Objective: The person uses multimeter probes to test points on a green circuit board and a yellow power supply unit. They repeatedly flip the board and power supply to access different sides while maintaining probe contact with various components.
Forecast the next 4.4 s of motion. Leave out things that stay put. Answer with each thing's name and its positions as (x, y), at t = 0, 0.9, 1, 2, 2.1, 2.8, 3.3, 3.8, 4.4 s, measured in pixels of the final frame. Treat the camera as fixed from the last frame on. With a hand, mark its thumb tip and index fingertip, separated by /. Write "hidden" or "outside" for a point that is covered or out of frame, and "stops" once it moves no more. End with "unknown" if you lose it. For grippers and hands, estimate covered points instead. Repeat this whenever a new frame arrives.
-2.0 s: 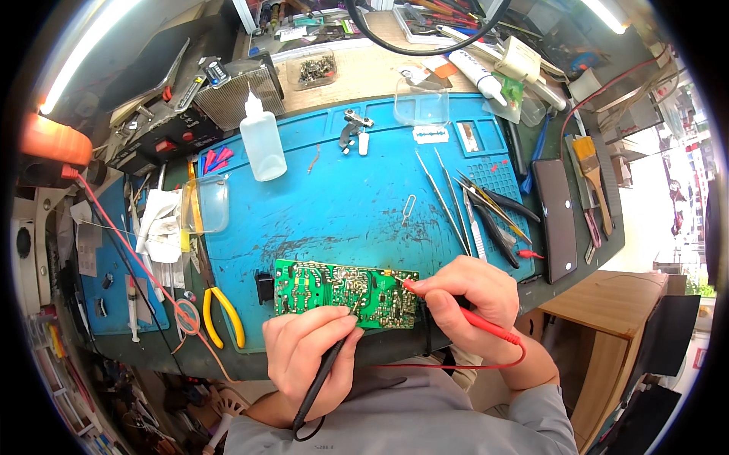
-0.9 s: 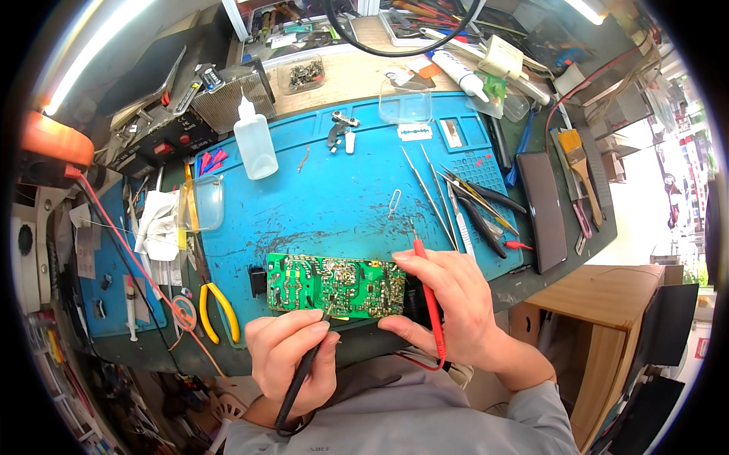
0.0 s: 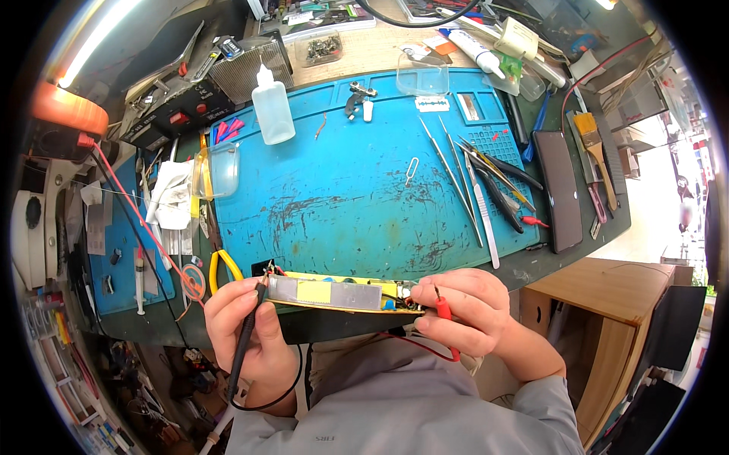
green power supply circuit board: (339, 295) (343, 275) (343, 273) (350, 256) (351, 255) (351, 256) (347, 251) stops
red multimeter probe: (445, 314) (455, 302) (462, 301) (451, 281) (452, 282) (454, 275) (494, 276) (470, 268) (470, 269)
black multimeter probe: (245, 336) (249, 338) (250, 337) (256, 337) (257, 339) (263, 344) stops
left hand: (268, 308)/(248, 294) (273, 305)/(254, 291) (274, 303)/(256, 288) (290, 311)/(266, 290) (292, 310)/(269, 294) (300, 321)/(276, 307) stops
right hand: (419, 314)/(417, 315) (428, 292)/(428, 288) (430, 287)/(434, 283) (418, 275)/(430, 251) (417, 275)/(430, 250) (420, 272)/(434, 242) (431, 268)/(432, 244) (407, 254)/(411, 240) (403, 253)/(410, 239)

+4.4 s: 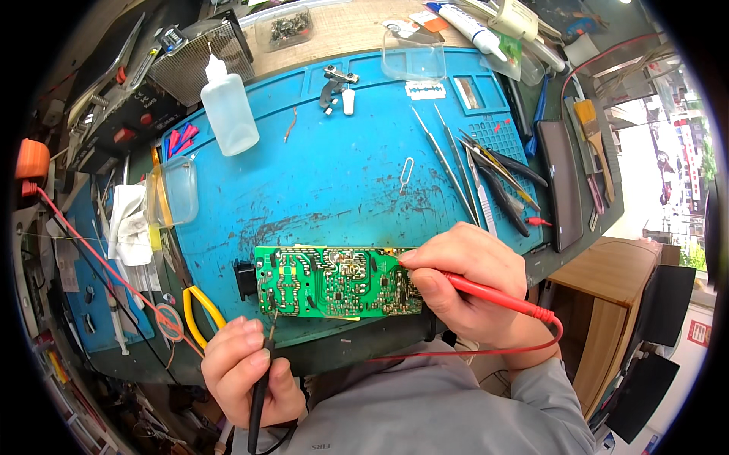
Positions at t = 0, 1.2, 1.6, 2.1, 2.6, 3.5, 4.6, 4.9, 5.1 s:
red multimeter probe: (481, 291) (460, 324) (452, 332) (461, 330) (450, 316) (452, 315) (422, 313) (436, 287) (445, 302)
black multimeter probe: (260, 389) (263, 390) (262, 391) (264, 390) (264, 392) (266, 395) stops
left hand: (288, 365)/(259, 353) (294, 368)/(263, 351) (295, 361)/(266, 351) (295, 368)/(264, 350) (297, 365)/(267, 351) (301, 366)/(274, 357) (310, 367)/(281, 362) stops
right hand: (402, 275)/(410, 261) (394, 293)/(400, 283) (392, 293)/(398, 285) (392, 295)/(401, 286) (385, 293)/(398, 274) (400, 293)/(406, 279) (381, 324)/(381, 280) (395, 311)/(404, 266) (396, 317)/(398, 274)

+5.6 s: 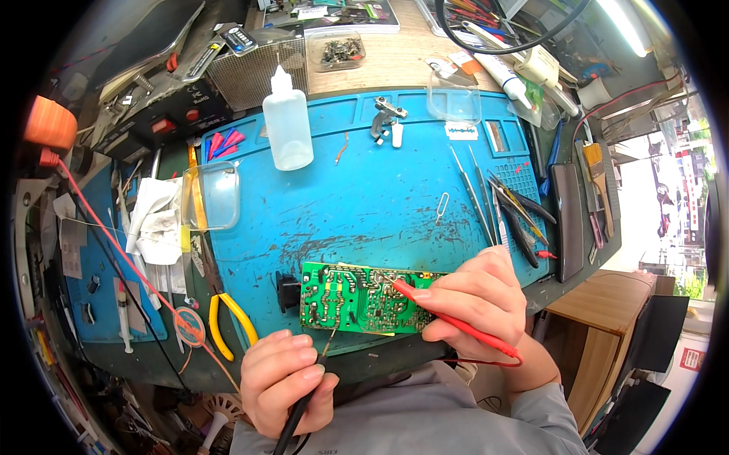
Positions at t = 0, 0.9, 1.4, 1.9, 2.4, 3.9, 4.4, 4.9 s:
red multimeter probe: (456, 322) (454, 325) (450, 327) (446, 327) (449, 331) (433, 291) (431, 291) (436, 288)
black multimeter probe: (298, 409) (299, 403) (298, 402) (298, 402) (299, 401) (294, 418) (296, 424) (311, 434)
left hand: (341, 374)/(314, 369) (333, 373)/(308, 360) (333, 363)/(308, 354) (335, 363)/(310, 354) (333, 372)/(307, 357) (336, 394)/(307, 385) (346, 387)/(315, 388) (354, 391)/(341, 393)
right hand: (415, 341)/(420, 294) (414, 349)/(418, 301) (410, 340)/(412, 302) (410, 346)/(410, 304) (410, 346)/(412, 306) (395, 301)/(398, 277) (393, 303)/(396, 279) (401, 308)/(401, 269)

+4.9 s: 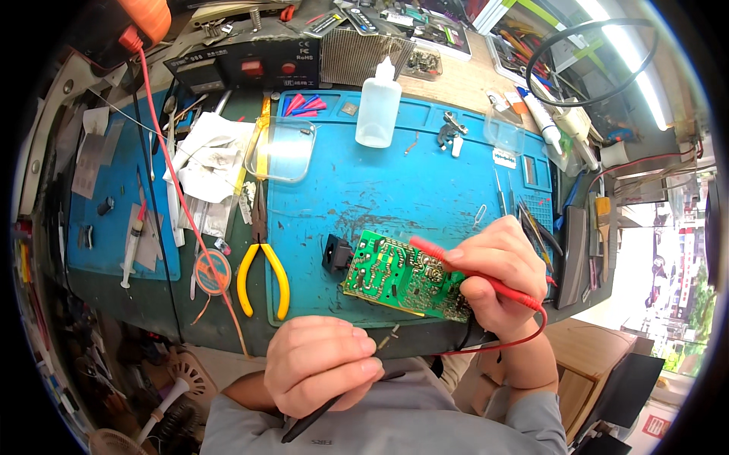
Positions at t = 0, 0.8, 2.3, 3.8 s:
green power supply circuit board: (406, 278) (403, 299) (397, 342) (414, 281)
red multimeter probe: (476, 274) (490, 332) (458, 393) (517, 290)
black multimeter probe: (328, 403) (291, 371) (316, 346) (260, 388)
left hand: (378, 364)/(374, 360) (325, 302)/(324, 278) (320, 364)/(328, 370) (288, 346)/(284, 341)
right hand: (443, 288)/(449, 253) (450, 341)/(464, 334) (437, 383)/(429, 392) (491, 300)/(507, 288)

